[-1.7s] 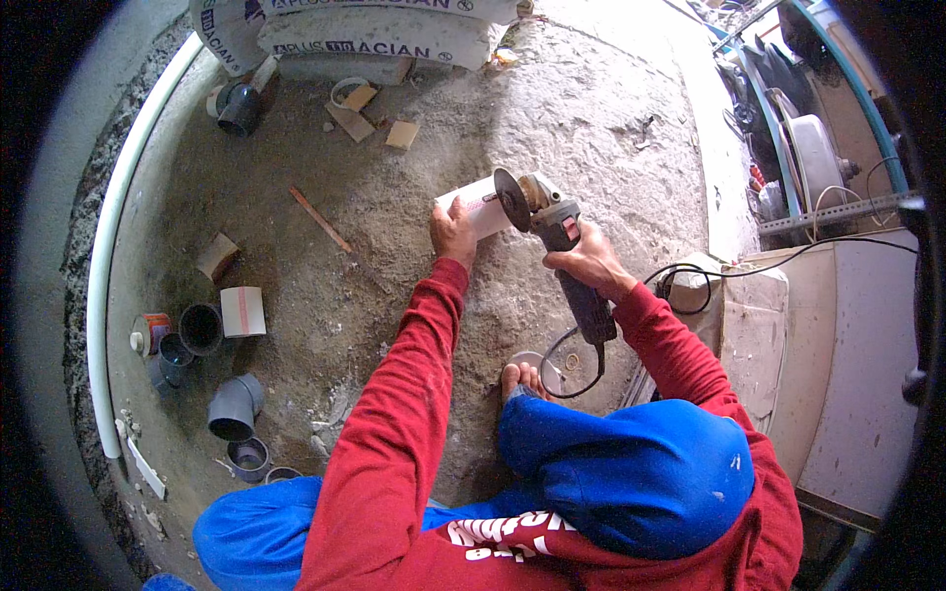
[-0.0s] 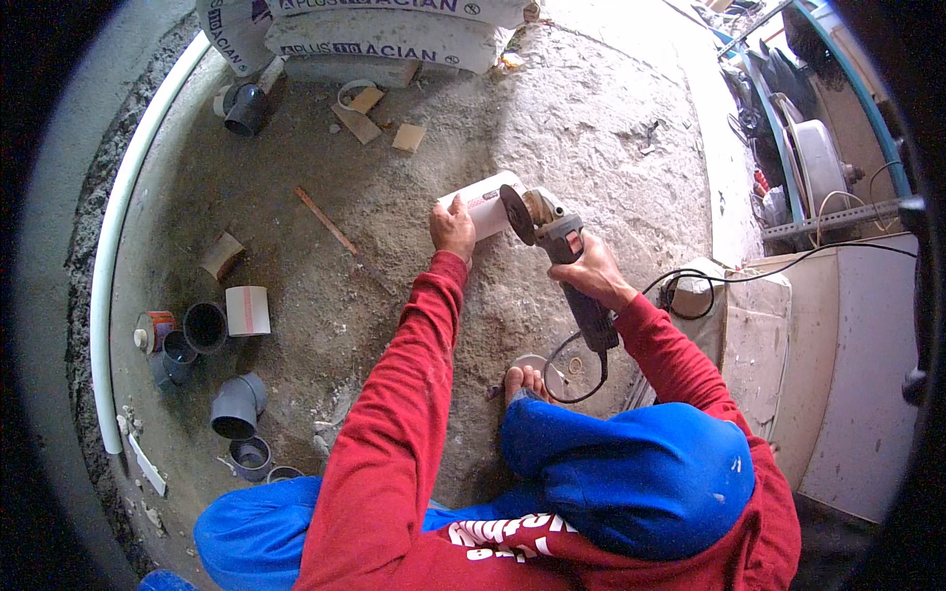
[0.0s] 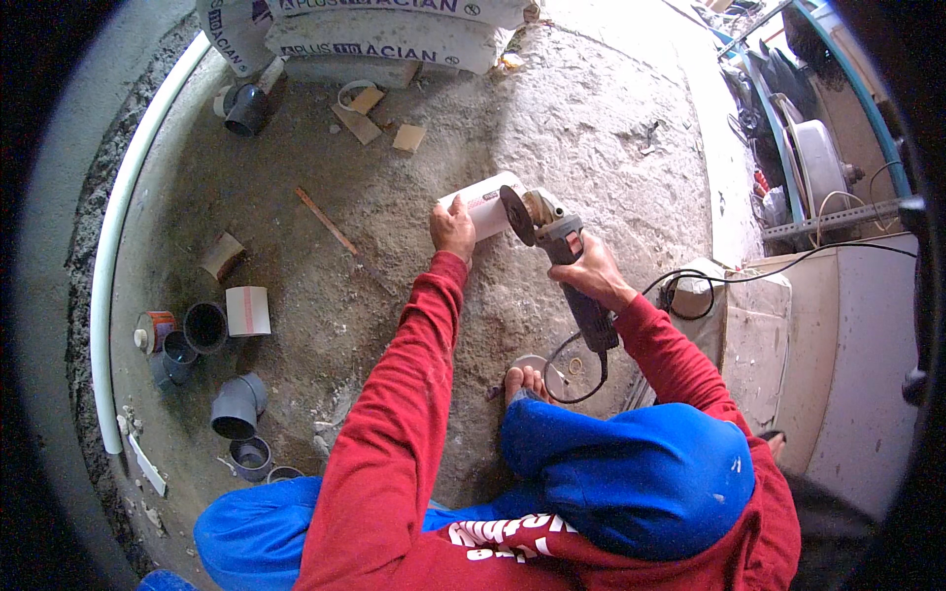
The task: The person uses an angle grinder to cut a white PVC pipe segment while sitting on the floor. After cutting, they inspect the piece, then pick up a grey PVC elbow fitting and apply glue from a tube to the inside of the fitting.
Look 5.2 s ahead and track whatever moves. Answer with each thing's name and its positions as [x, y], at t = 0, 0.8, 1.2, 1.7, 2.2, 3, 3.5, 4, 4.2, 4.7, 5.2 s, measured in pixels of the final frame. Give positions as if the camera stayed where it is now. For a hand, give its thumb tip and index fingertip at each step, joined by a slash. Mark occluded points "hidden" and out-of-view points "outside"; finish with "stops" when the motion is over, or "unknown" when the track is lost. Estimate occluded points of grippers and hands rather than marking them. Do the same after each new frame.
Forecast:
corded angle grinder: [566, 253] [566, 250] [566, 252] [567, 254] [568, 256] [588, 226] [575, 239] stops
left hand: [457, 194]/[453, 203] [456, 187]/[456, 199] [453, 187]/[454, 199] [456, 185]/[457, 197] [455, 185]/[458, 194] [474, 190]/[475, 190] [462, 180]/[467, 191] [463, 184]/[463, 193] [464, 184]/[465, 193] stops
right hand: [552, 271]/[563, 247] [553, 269]/[564, 247] [553, 271]/[564, 249] [554, 274]/[564, 251] [554, 275]/[565, 252] [576, 247]/[589, 225] [561, 258]/[572, 242] stops

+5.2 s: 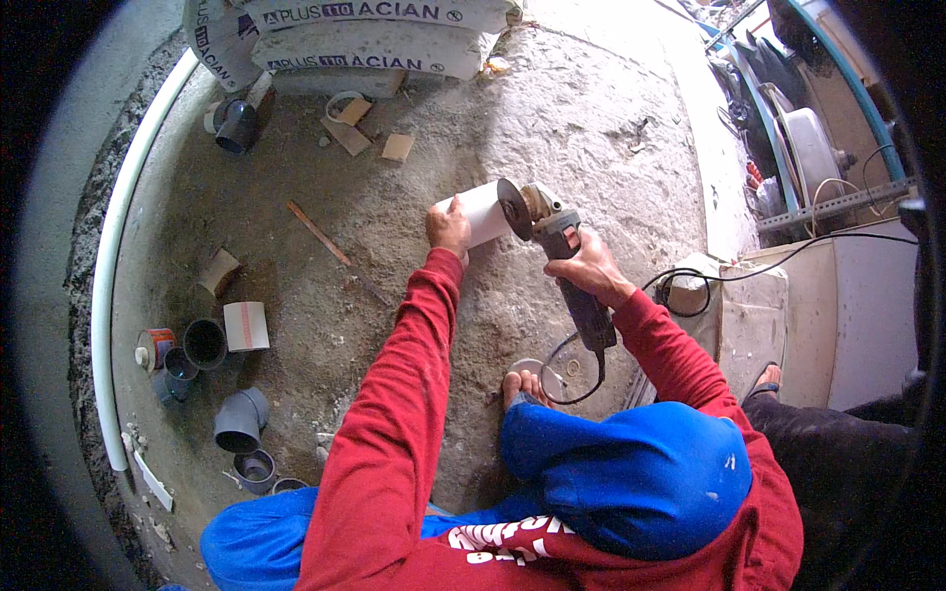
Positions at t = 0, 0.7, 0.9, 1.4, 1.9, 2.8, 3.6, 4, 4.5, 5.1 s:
right hand: [548, 269]/[563, 248] [548, 270]/[563, 247] [549, 272]/[563, 250] [549, 273]/[562, 251] [549, 276]/[561, 254] [551, 278]/[565, 259] [565, 272]/[577, 251] [568, 265]/[579, 242] [551, 263]/[560, 245] [549, 260]/[560, 242]

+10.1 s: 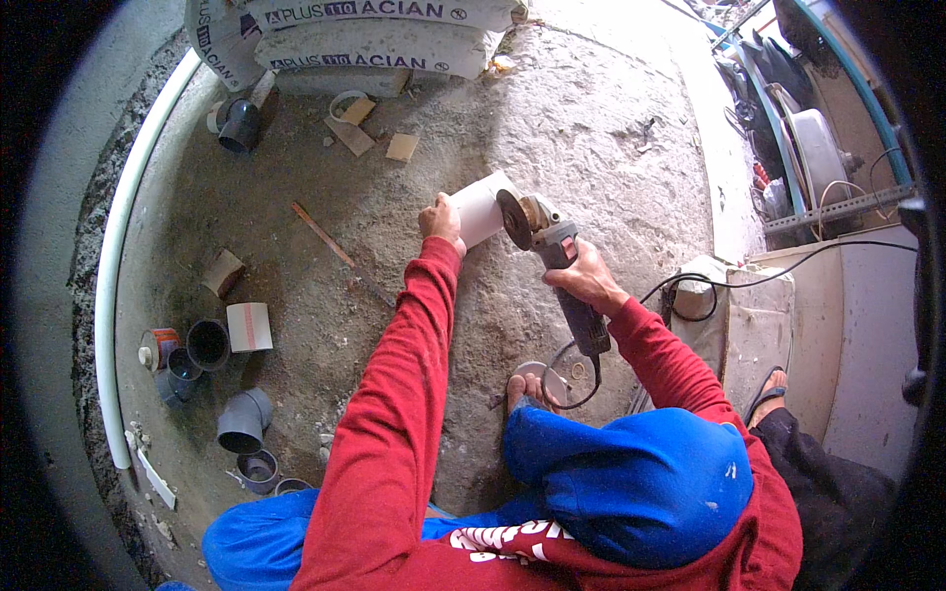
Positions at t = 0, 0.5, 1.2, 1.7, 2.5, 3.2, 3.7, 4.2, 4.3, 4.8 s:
corded angle grinder: [562, 259] [561, 261] [569, 264] [566, 248] [563, 224] [587, 264] [579, 247] [576, 243] stops
white PVC pipe segment: [476, 210] [471, 214] [456, 226] [433, 250] [409, 275] [488, 241] [485, 230] [488, 225] [485, 211] [478, 219]
white PVC ring offcut: hidden [500, 185] [170, 125] stops
left hand: [441, 193]/[455, 202] [437, 195]/[451, 203] [422, 202]/[440, 205] [401, 223]/[422, 226] [385, 257]/[390, 260] [462, 202]/[473, 224] [465, 217]/[461, 220] [478, 229]/[478, 220] [477, 227]/[476, 216] [477, 239]/[474, 232]
right hand: [547, 277]/[558, 256] [548, 282]/[559, 261] [557, 284]/[570, 262] [554, 268]/[564, 248] [552, 245]/[557, 235] [570, 281]/[581, 262] [563, 261]/[574, 243] [563, 259]/[574, 245] [562, 258]/[573, 244] [556, 255]/[567, 237]

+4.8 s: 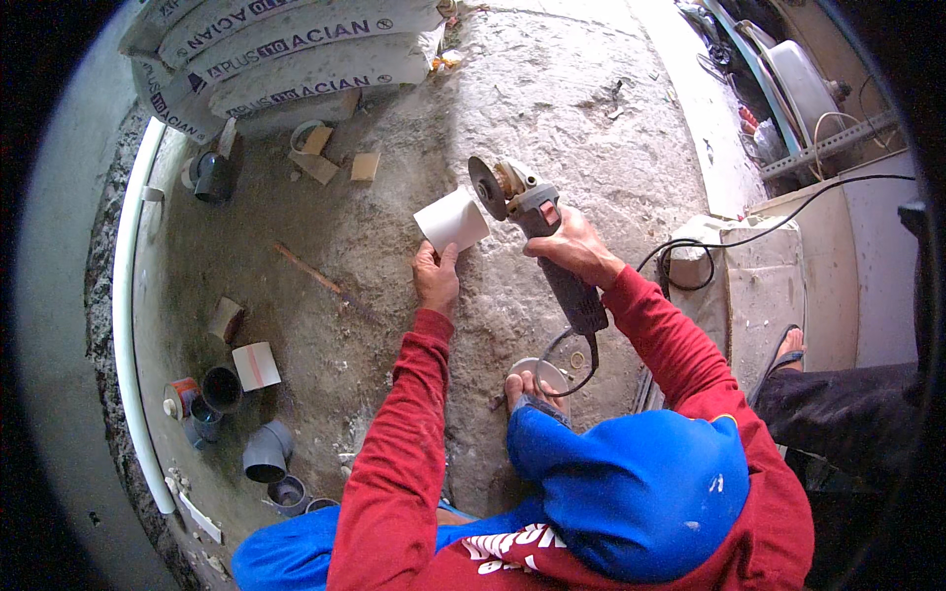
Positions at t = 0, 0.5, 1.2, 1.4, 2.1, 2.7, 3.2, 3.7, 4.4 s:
corded angle grinder: [544, 232] [556, 232] [561, 243] [560, 238] [548, 247] [538, 245] [537, 244] [524, 239] [527, 244]
white PVC pipe segment: [451, 223] [432, 234] [445, 241] [428, 238] stops
left hand: [453, 243]/[450, 237] [407, 256]/[409, 238] [463, 275]/[445, 251] [440, 248]/[406, 242] [439, 263]/[432, 249] [433, 267]/[424, 249] [416, 247]/[417, 234] [411, 241]/[413, 232] [421, 246]/[422, 232]
right hand: [527, 249]/[539, 226] [538, 250]/[548, 227] [545, 254]/[553, 236] [546, 249]/[556, 232] [533, 259]/[540, 235] [527, 258]/[535, 235] [528, 255]/[537, 236] [515, 250]/[524, 232] [516, 254]/[526, 234]

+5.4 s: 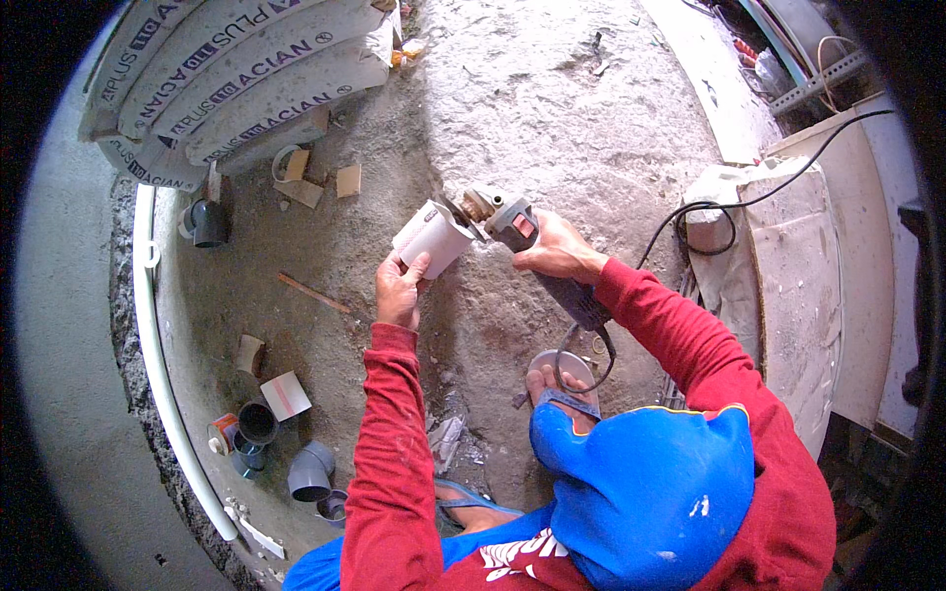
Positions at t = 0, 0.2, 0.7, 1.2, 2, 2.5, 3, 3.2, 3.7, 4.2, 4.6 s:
right hand: [519, 260]/[521, 231] [513, 258]/[521, 229] [509, 256]/[516, 225] [508, 253]/[514, 225] [507, 253]/[508, 218] stops

